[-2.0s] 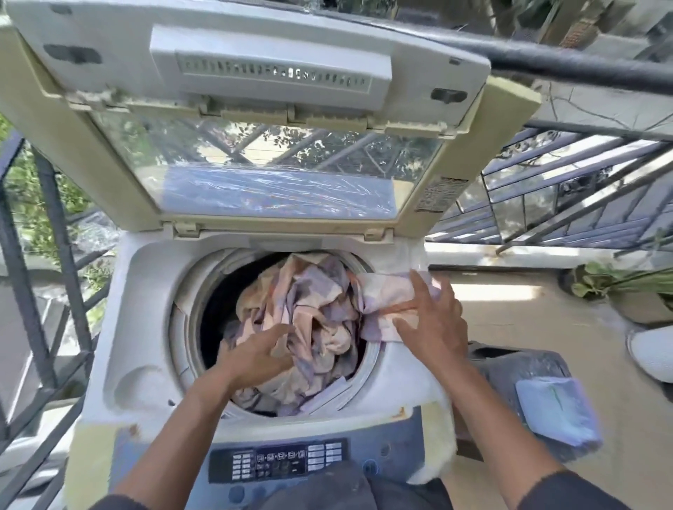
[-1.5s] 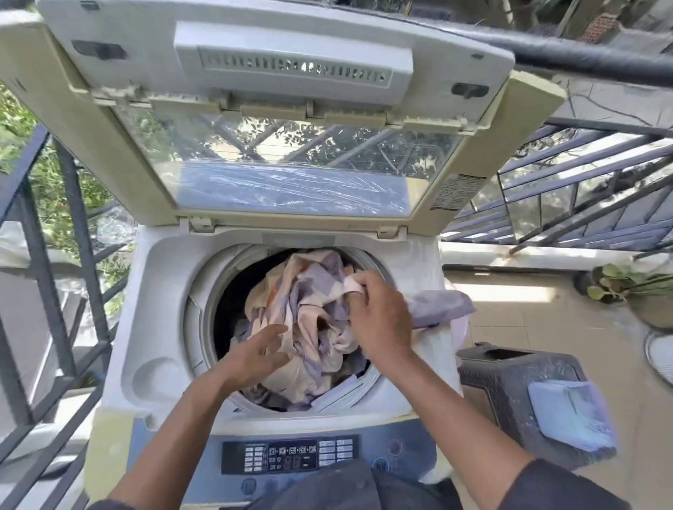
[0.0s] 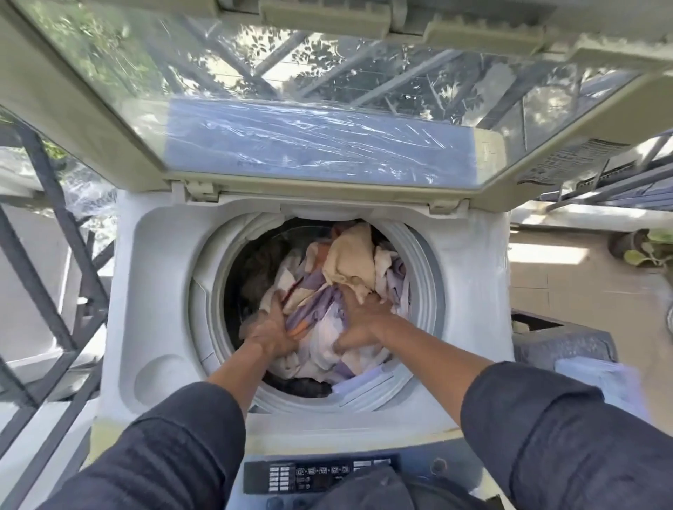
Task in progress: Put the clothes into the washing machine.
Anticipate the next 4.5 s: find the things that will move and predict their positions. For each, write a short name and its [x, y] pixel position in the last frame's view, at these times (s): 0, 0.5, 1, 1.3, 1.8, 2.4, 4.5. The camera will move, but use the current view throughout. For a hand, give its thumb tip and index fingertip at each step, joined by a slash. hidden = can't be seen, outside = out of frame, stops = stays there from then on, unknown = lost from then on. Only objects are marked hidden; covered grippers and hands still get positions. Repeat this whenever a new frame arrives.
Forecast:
peach and purple patterned sheet: [328, 300] [320, 291] [322, 297] [321, 296] [340, 281] stops
white garment: hidden hidden hidden hidden hidden [606, 311] [531, 266]
left hand: [304, 343]/[275, 292] [271, 260]/[279, 245] [295, 341]/[289, 333] [322, 329]/[316, 310] [425, 344]/[442, 332] [582, 309]/[593, 309] [468, 276]/[462, 275]
right hand: [337, 354]/[346, 284] [360, 299]/[354, 274] [370, 330]/[370, 312] [357, 324]/[354, 315] [506, 351]/[500, 335] [575, 337]/[572, 334] [569, 279]/[578, 272]

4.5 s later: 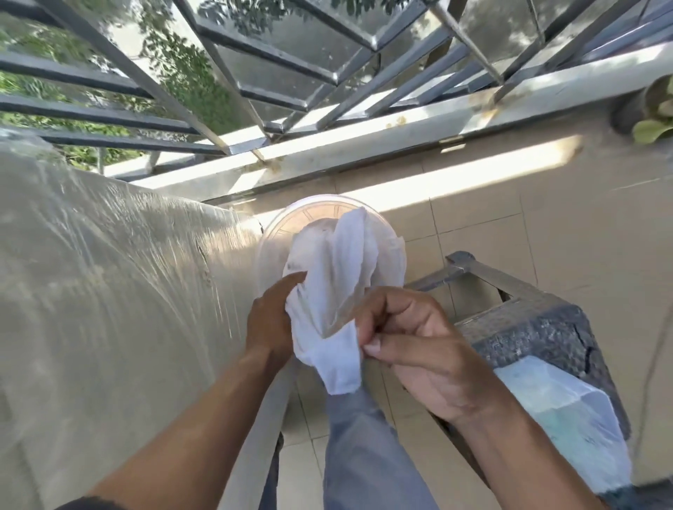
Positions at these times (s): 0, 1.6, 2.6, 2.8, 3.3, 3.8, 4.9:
white garment: [334, 294] hidden hidden hidden outside outside outside
left hand: [305, 294]/[306, 288] outside unknown

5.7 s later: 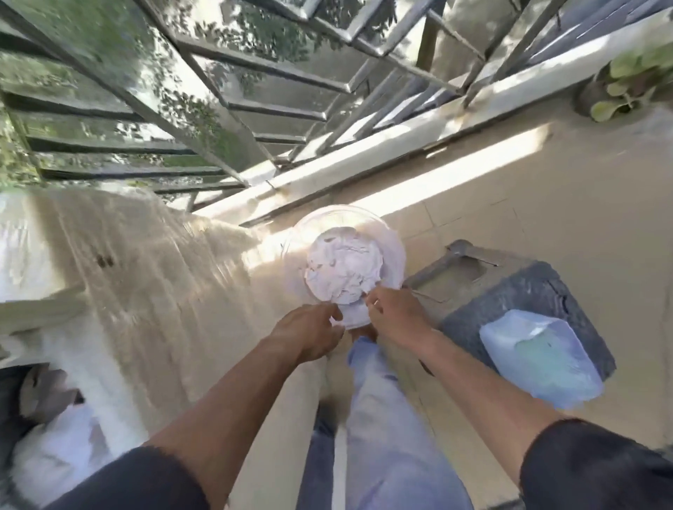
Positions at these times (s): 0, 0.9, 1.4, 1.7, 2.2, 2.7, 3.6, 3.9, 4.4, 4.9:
white garment: [343, 265] [340, 265] [335, 259] [355, 272] outside hidden hidden hidden hidden hidden
left hand: [342, 326]/[339, 318] [330, 312]/[328, 303] [327, 283]/[316, 259] [350, 269]/[359, 256] [269, 367]/[251, 394] unknown
right hand: [376, 307]/[370, 312] [342, 280]/[345, 279] [347, 279]/[352, 285] [359, 258]/[353, 263] [424, 421]/[401, 322] unknown

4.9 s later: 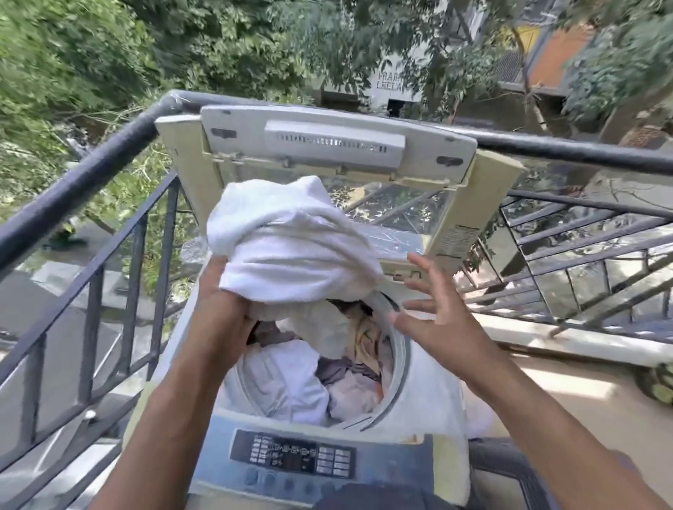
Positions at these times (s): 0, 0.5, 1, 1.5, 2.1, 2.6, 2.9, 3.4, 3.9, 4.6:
white garment: [292, 252] [334, 343] [329, 395] [331, 406] [322, 410] [346, 407] stops
white garment: [456, 404] [456, 404] [456, 404] [456, 404] [456, 404] [456, 404] [456, 404] [456, 404] [444, 382] [457, 368]
left hand: [259, 255]/[270, 238] [313, 348]/[316, 322] [304, 416]/[297, 422] [294, 419]/[287, 428] [306, 393]/[304, 403] [452, 360]/[462, 360] [530, 358]/[537, 362] [482, 389]/[473, 388] [438, 406]/[434, 404] [458, 376]/[451, 377]
right hand: [381, 314]/[403, 249] [335, 349]/[337, 305] [314, 416]/[322, 421] [310, 426]/[323, 420] [354, 400]/[353, 395] [489, 373]/[478, 367] [534, 381]/[524, 379] [503, 391]/[492, 389] [455, 409]/[453, 404] [467, 395]/[457, 390]

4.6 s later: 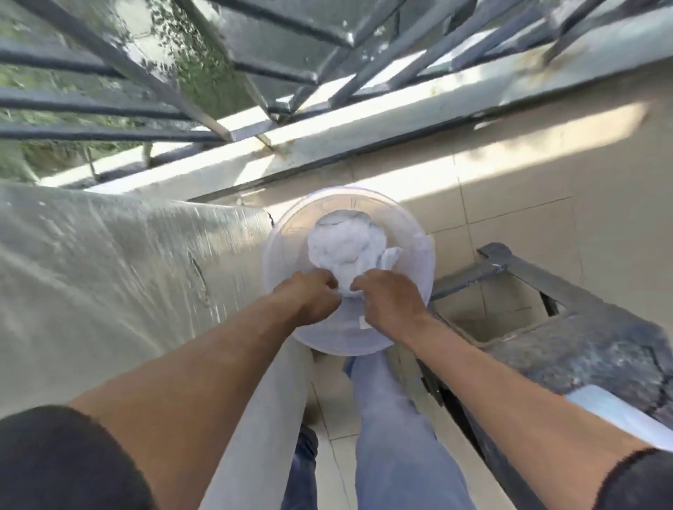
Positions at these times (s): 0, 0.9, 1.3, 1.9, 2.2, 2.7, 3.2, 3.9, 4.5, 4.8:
white garment: [349, 250] hidden hidden hidden hidden hidden hidden hidden hidden outside

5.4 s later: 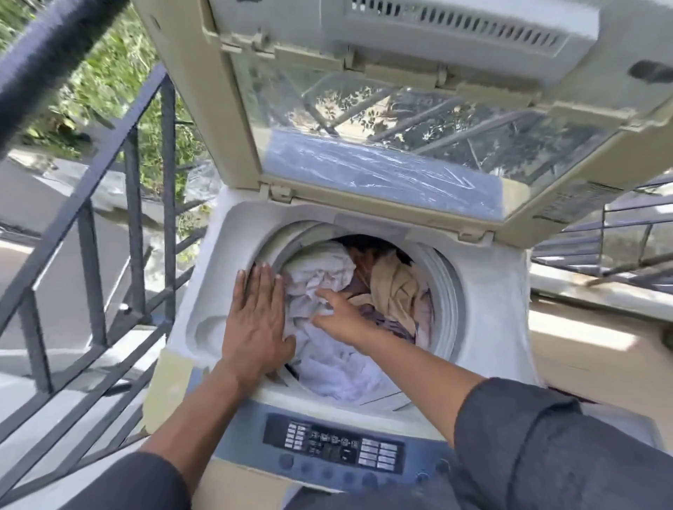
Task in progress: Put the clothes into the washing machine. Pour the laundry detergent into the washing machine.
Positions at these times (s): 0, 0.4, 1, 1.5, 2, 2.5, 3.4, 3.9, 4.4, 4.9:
gray detergent drawer: [370, 226] [370, 226] [370, 226] [370, 226] [368, 226] [371, 231] [368, 241] stops
left hand: [291, 333]/[276, 273] [294, 334]/[278, 275] [346, 308]/[336, 305] [341, 236]/[349, 240] [333, 206]/[346, 224] [344, 216]/[346, 228] [342, 244]/[351, 259] [358, 285]/[362, 287] [534, 335]/[532, 327] outside
right hand: [311, 315]/[315, 293] [354, 319]/[351, 315] [412, 288]/[407, 288] [399, 244]/[391, 248] [404, 231]/[390, 234] [405, 229]/[389, 241] [401, 257]/[387, 262] [436, 282]/[421, 285] [569, 356]/[559, 347] outside

